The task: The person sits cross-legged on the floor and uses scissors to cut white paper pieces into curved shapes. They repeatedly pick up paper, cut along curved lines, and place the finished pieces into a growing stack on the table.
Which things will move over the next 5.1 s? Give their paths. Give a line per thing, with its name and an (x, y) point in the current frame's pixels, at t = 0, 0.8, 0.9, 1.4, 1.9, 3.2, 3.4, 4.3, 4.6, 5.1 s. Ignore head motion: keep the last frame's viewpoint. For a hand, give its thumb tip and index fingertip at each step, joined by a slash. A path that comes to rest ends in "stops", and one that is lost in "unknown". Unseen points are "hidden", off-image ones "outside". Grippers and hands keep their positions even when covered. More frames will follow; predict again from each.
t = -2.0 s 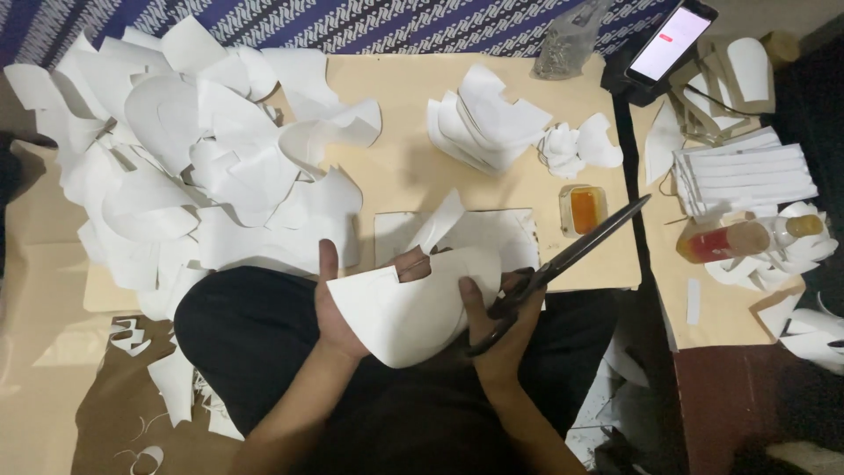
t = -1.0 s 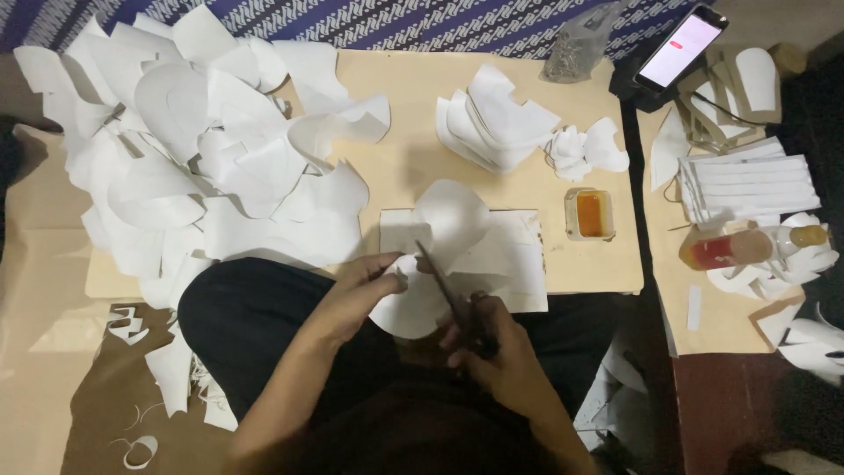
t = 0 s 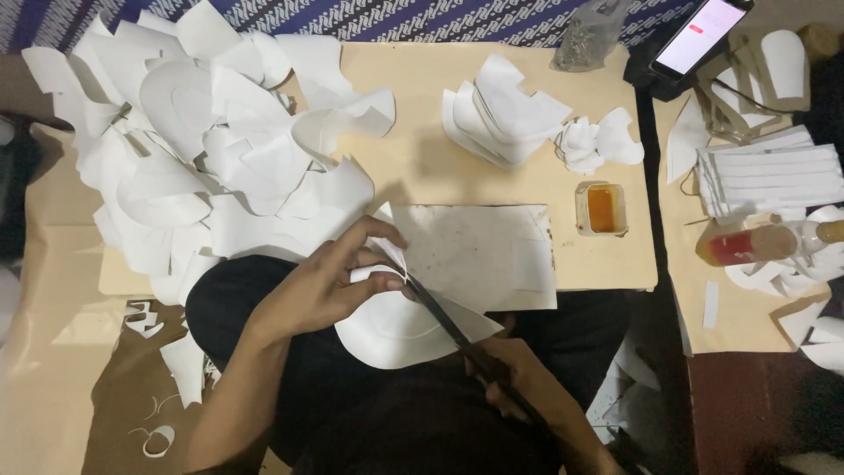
large black scissors: (468, 348) (475, 338) (473, 334) (478, 331) (510, 251) (508, 219) stops
curved white paper piece: (400, 317) (410, 303) (410, 301) (411, 295) (410, 267) (450, 250) (439, 232) (482, 110) (487, 121) (484, 133)
left hand: (399, 282)/(401, 256) (417, 270)/(418, 266) (417, 269)/(419, 263) (418, 262)/(419, 256) (390, 240)/(401, 234) (420, 212)/(442, 217) (407, 206)/(435, 212) (380, 232)/(398, 228) (380, 233)/(396, 229) (257, 173)/(249, 161)
right hand: (467, 376)/(469, 377) (478, 350)/(476, 368) (473, 360)/(478, 365) (475, 350)/(474, 360) (496, 270)/(522, 263) (481, 243)/(534, 215) (456, 268)/(454, 230) (488, 106)/(495, 94) (474, 158)/(476, 142) (487, 210)/(505, 203)

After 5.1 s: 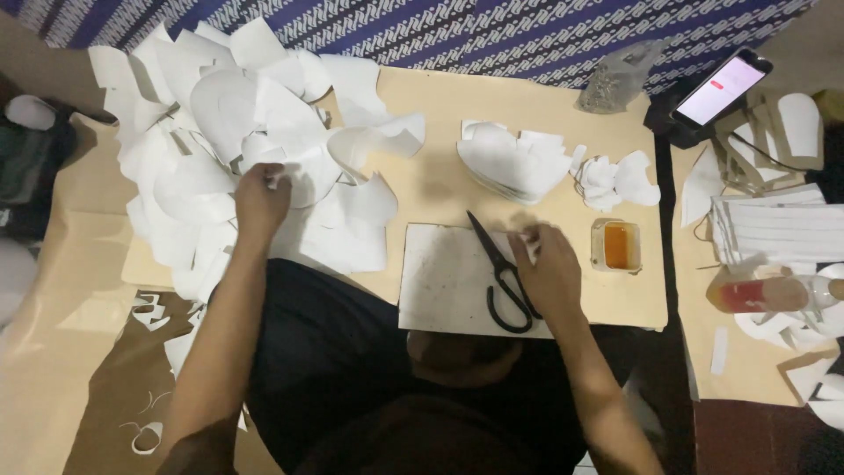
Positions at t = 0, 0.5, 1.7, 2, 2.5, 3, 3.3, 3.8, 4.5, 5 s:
large black scissors: (501, 267) (503, 270) (614, 185) (562, 233) (557, 310) (510, 296) (508, 270) (512, 308) (580, 304) (514, 292)
curved white paper piece: (280, 165) (285, 174) (531, 153) (515, 161) (515, 161) (515, 161) (515, 161) (515, 161) hidden hidden
curved white paper piece: hidden hidden (287, 166) (281, 162) (297, 135) (430, 232) (442, 287) (415, 221) (520, 160) (516, 155)
left hand: (288, 180)/(281, 168) (279, 166)/(268, 154) (364, 206)/(378, 203) (269, 155)/(235, 128) (278, 137)/(265, 135) (406, 252)/(404, 239) (419, 287)/(422, 266) (414, 233)/(410, 224) (513, 189)/(504, 184) (303, 141)/(292, 132)
right hand: (508, 235)/(526, 230) (509, 300)/(522, 286) (559, 180)/(590, 191) (523, 235)/(552, 242) (517, 312)/(537, 317) (498, 278)/(477, 276) (465, 277)/(492, 277) (506, 322)/(500, 320) (540, 291)/(564, 301) (505, 309)/(528, 293)

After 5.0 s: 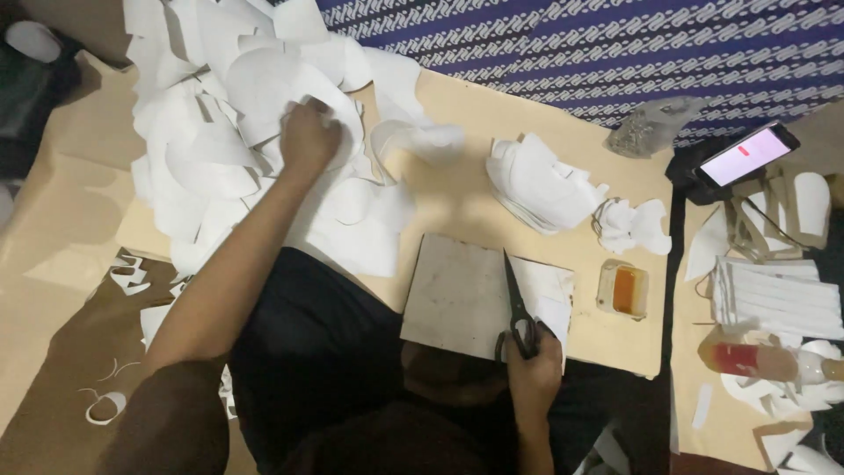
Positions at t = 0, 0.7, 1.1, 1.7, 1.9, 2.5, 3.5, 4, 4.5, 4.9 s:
large black scissors: (521, 321) (513, 308) (547, 334) (486, 369) (481, 369) (455, 360) (537, 343) (555, 363) (530, 355) (551, 364)
curved white paper piece: (290, 95) (286, 76) (459, 190) (519, 259) (508, 261) (477, 280) (514, 229) (519, 233) (558, 201) (568, 182)
left hand: (334, 131)/(324, 119) (277, 88)/(279, 74) (452, 204)/(461, 187) (486, 270)/(488, 261) (480, 279)/(473, 263) (461, 290)/(468, 279) (505, 226)/(505, 229) (528, 264)/(499, 219) (524, 198)/(511, 216) (520, 184)/(493, 174)
right hand: (510, 336)/(535, 324) (505, 327)/(532, 316) (548, 356)/(530, 332) (484, 403)/(464, 385) (475, 393)/(457, 376) (452, 374)/(423, 352) (535, 346)/(510, 352) (549, 363)/(526, 375) (507, 355)/(494, 354) (553, 365)/(529, 377)

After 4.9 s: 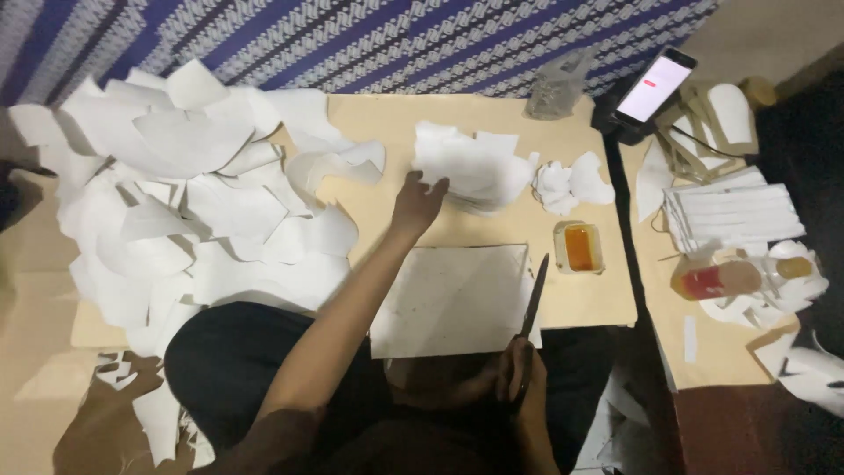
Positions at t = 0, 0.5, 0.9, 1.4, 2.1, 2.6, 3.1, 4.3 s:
large black scissors: (525, 338) (506, 331) (506, 331) (476, 355) (438, 353) (445, 347) (450, 370) (508, 301)
curved white paper piece: (145, 237) (140, 234) (250, 158) (372, 191) (386, 222) (377, 242) (399, 354) (423, 240)
left hand: (442, 175)/(420, 173) (154, 238)/(119, 188) (218, 186)/(215, 191) (386, 230)/(386, 214) (397, 271)/(405, 248) (396, 282)/(401, 252) (422, 338)/(428, 282) (405, 208)/(407, 208)
right hand: (527, 338)/(508, 357) (508, 331)/(488, 347) (505, 332)/(488, 354) (477, 358)/(457, 370) (442, 374)/(426, 377) (431, 350)/(422, 354) (468, 410)/(448, 380) (504, 304)/(495, 305)

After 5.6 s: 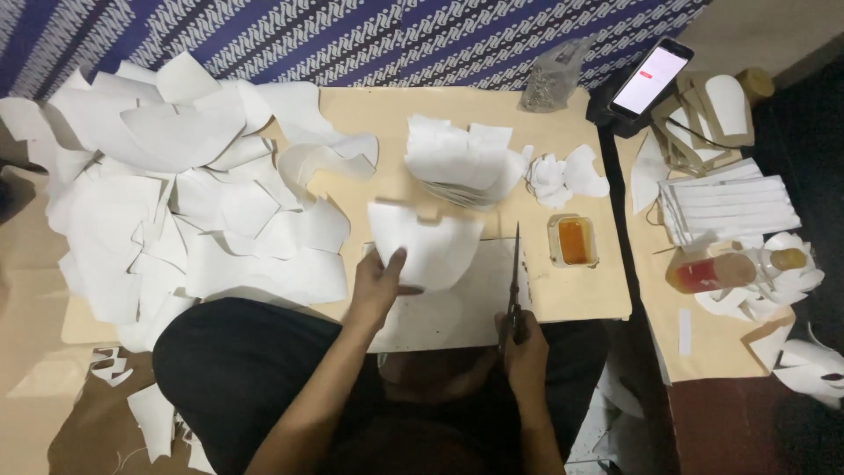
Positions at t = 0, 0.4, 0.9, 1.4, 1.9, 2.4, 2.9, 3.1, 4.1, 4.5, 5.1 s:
large black scissors: (514, 306) (517, 308) (509, 297) (522, 305) (477, 278) (473, 320) (485, 321) (505, 321) (459, 377) (448, 367) (451, 370)
curved white paper piece: (425, 245) (458, 155) stops
curved white paper piece: (108, 224) (108, 224) (112, 230) (122, 237) (448, 281) (423, 298) (414, 332) (415, 311) (374, 335) stops
left hand: (402, 248)/(405, 242) (421, 170)/(410, 174) (156, 196)/(133, 176) (141, 187)/(115, 206) (436, 277)/(443, 276) (420, 280)/(409, 282) (392, 286)/(399, 288) (389, 295)/(399, 330) (378, 302)/(385, 285) (378, 317)/(394, 299) (384, 307)/(392, 300)
right hand: (496, 315)/(501, 327) (504, 319)/(506, 328) (503, 308)/(498, 318) (511, 324)/(514, 338) (452, 314)/(451, 279) (425, 325)/(458, 289) (431, 329)/(452, 294) (443, 320)/(464, 300) (451, 395)/(439, 388) (461, 389)/(441, 398) (448, 396)/(452, 401)

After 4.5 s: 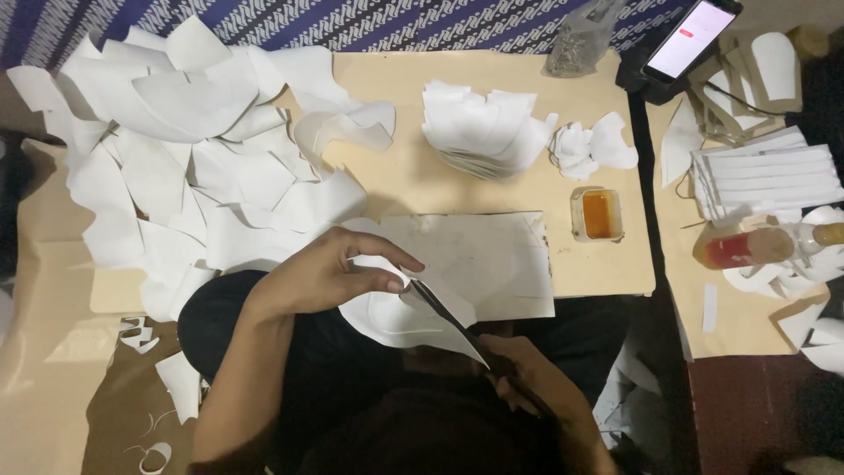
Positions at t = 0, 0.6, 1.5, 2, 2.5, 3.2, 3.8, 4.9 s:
large black scissors: (472, 340) (474, 343) (501, 327) (607, 250) (515, 226) (531, 243) (527, 242) (584, 260)
curved white paper piece: (402, 310) (405, 310) (415, 287) (445, 251) (437, 251) (472, 145) (483, 126) (483, 126)
curved white paper piece: (195, 102) (195, 102) (195, 102) (195, 102) (195, 102) (195, 102) (198, 96) (461, 254)
left hand: (405, 290)/(420, 272) (410, 279)/(418, 272) (416, 257)/(418, 253) (419, 224)/(400, 194) (397, 218)/(395, 225) (455, 143)/(437, 142) (245, 100)/(202, 93) (357, 232)/(389, 227)
right hand: (485, 362)/(465, 370) (471, 368)/(475, 373) (483, 346)/(484, 333) (550, 246)/(579, 253) (486, 231)/(509, 227) (508, 246)/(533, 249) (507, 247)/(530, 249) (526, 254)/(558, 263)

